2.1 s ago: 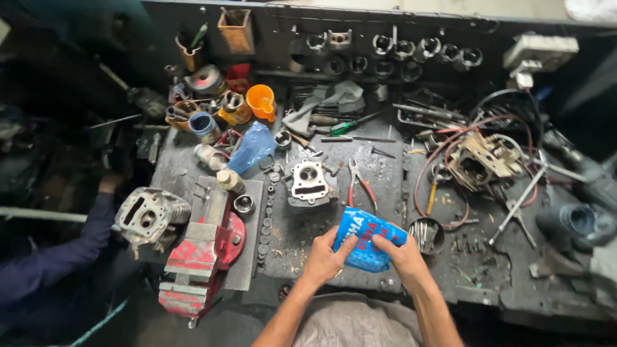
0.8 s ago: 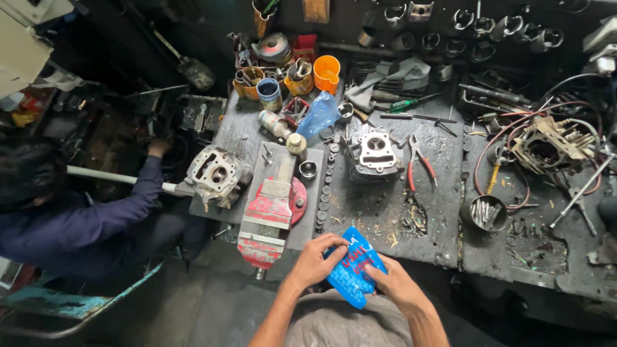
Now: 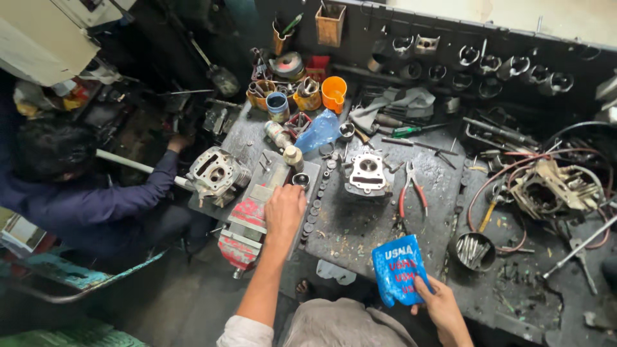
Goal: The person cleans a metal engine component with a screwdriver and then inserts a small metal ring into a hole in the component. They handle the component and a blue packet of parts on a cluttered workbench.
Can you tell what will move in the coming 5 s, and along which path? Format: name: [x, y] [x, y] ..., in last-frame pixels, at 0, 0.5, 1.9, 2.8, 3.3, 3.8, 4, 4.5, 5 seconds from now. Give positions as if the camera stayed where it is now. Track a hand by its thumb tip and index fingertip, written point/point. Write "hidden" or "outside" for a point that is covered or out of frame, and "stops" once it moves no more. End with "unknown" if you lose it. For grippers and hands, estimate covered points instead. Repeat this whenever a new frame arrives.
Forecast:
blue USHA parts packet: [400, 271] [401, 266] [362, 266] [328, 273] [372, 267] [391, 265] [381, 258] [389, 244] [408, 256]
thin steel engine valve: hidden hidden hidden hidden hidden hidden [342, 258] [301, 222] hidden
left hand: [304, 194]/[301, 192] [318, 195]/[313, 187] [345, 258]/[352, 250] [328, 269]/[332, 265] [362, 256]/[366, 260] [361, 262]/[368, 254] [355, 263]/[358, 257] [312, 221]/[316, 220] [315, 160]/[309, 154]
right hand: [416, 278]/[407, 278] [420, 274]/[410, 271] [362, 276]/[362, 263] [331, 286]/[331, 282] [363, 284]/[360, 284] [392, 296]/[367, 284] [390, 288]/[365, 287] [396, 266]/[374, 276] [410, 276]/[391, 287]

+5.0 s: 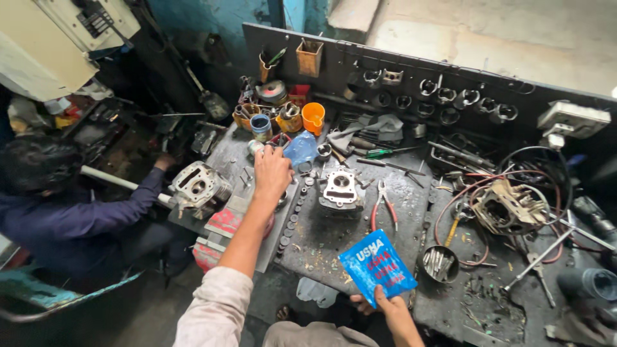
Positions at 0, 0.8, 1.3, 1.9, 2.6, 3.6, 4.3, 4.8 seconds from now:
blue USHA parts packet: [377, 267] [325, 291] [259, 297] hidden hidden hidden hidden hidden
small cylinder head with bright machined face: [340, 190] [340, 190] [340, 190] [340, 190] [340, 190] [340, 190] [342, 217] [326, 235]
thin steel engine valve: hidden hidden hidden hidden hidden [395, 273] [379, 266] [354, 231]
left hand: [291, 174]/[286, 168] [311, 290]/[308, 261] [254, 292]/[253, 291] [284, 265]/[278, 258] [298, 303]/[292, 282] [319, 235]/[312, 220] [332, 199]/[327, 191] [337, 268]/[304, 233]
right hand: [379, 286]/[361, 298] [338, 295]/[337, 285] [347, 270]/[346, 266] [337, 303]/[334, 301] [296, 218]/[293, 200] [393, 269]/[397, 243] [379, 263]/[380, 247] [361, 227]/[368, 211]

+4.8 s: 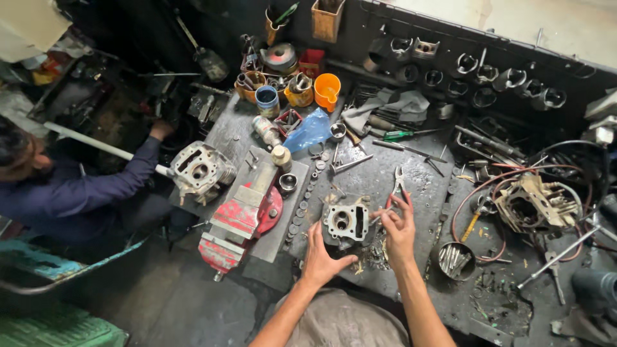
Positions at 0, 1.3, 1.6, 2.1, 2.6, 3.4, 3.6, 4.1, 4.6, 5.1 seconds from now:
small cylinder head with bright machined face: [346, 224] [336, 255] stops
thin steel engine valve: [375, 220] [342, 249] [336, 251] stops
left hand: [355, 257]/[321, 219] [312, 272]/[321, 272] [313, 265]/[332, 267] stops
right hand: [383, 216]/[391, 198] [339, 255]/[346, 243] [337, 256]/[338, 248] [342, 271]/[335, 251] [341, 269]/[337, 256] [336, 264]/[339, 257] [336, 265]/[340, 258] [337, 264]/[341, 258] [337, 262]/[343, 260] [329, 262]/[336, 252]

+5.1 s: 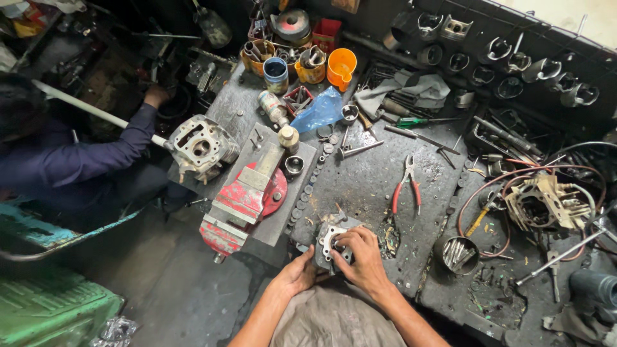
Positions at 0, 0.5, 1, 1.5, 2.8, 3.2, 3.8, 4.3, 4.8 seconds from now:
small cylinder head with bright machined face: [337, 243] [343, 246] [345, 241] [345, 241] [347, 204] [346, 218] [329, 243] stops
thin steel engine valve: [337, 244] [428, 164] hidden hidden hidden hidden hidden hidden hidden
thin steel engine valve: hidden hidden hidden hidden [419, 233] [390, 227] [345, 238] [341, 242] [339, 243]
left hand: [310, 247]/[330, 249] [311, 244]/[328, 246] [302, 244]/[308, 245] [299, 262]/[286, 241] [353, 238]/[350, 184] [345, 251]/[355, 206] [313, 265]/[290, 238] [318, 268]/[323, 258] [317, 269]/[319, 258]
right hand: [331, 253]/[340, 243] [443, 158]/[456, 160] [301, 145]/[305, 139] [286, 183]/[287, 174] [417, 247]/[424, 212] [391, 236]/[397, 221] [345, 243]/[352, 237] [346, 255]/[347, 242] [342, 265]/[340, 245]

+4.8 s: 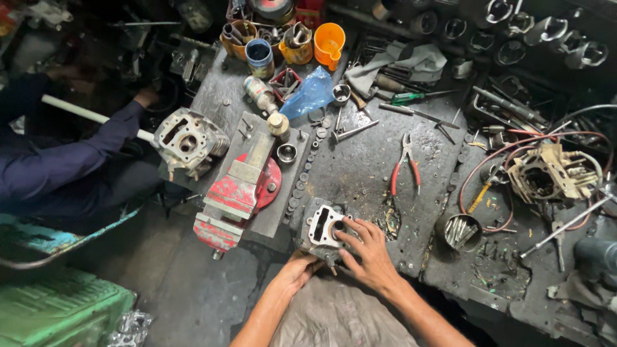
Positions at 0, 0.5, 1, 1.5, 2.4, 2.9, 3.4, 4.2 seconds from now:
thin steel engine valve: [337, 230] [339, 231] [339, 230] [340, 230] [340, 227] [338, 231] [554, 180] [379, 198]
right hand: [341, 253]/[338, 233] [341, 247]/[339, 236] [339, 242]/[342, 232] [340, 240]/[342, 231] [341, 239]/[343, 229] [341, 238]/[344, 229] [547, 179]/[532, 168] [386, 196]/[391, 195]

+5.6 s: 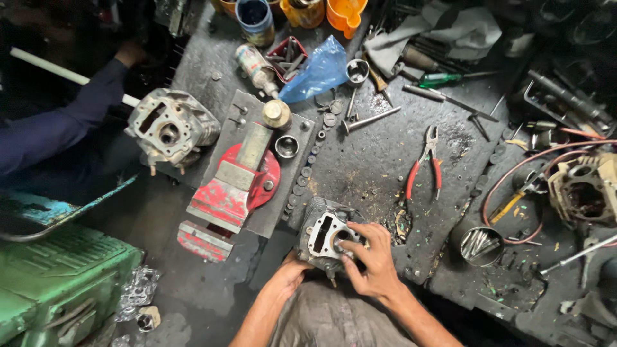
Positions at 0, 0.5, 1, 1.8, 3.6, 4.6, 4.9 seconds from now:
small cylinder head with bright machined face: [332, 238] [331, 231] [330, 232] [329, 230] [334, 218] [334, 227] [335, 226]
left hand: [316, 263]/[316, 245] [318, 255]/[321, 240] [317, 256]/[320, 241] [317, 254]/[320, 241] [318, 249]/[322, 233] [307, 253]/[296, 228] [310, 243]/[308, 210]
right hand: [345, 259]/[344, 246] [342, 259]/[341, 248] [338, 259]/[342, 246] [339, 256]/[342, 245] [600, 220]/outside [371, 186]/[367, 179] [364, 251]/[362, 245]

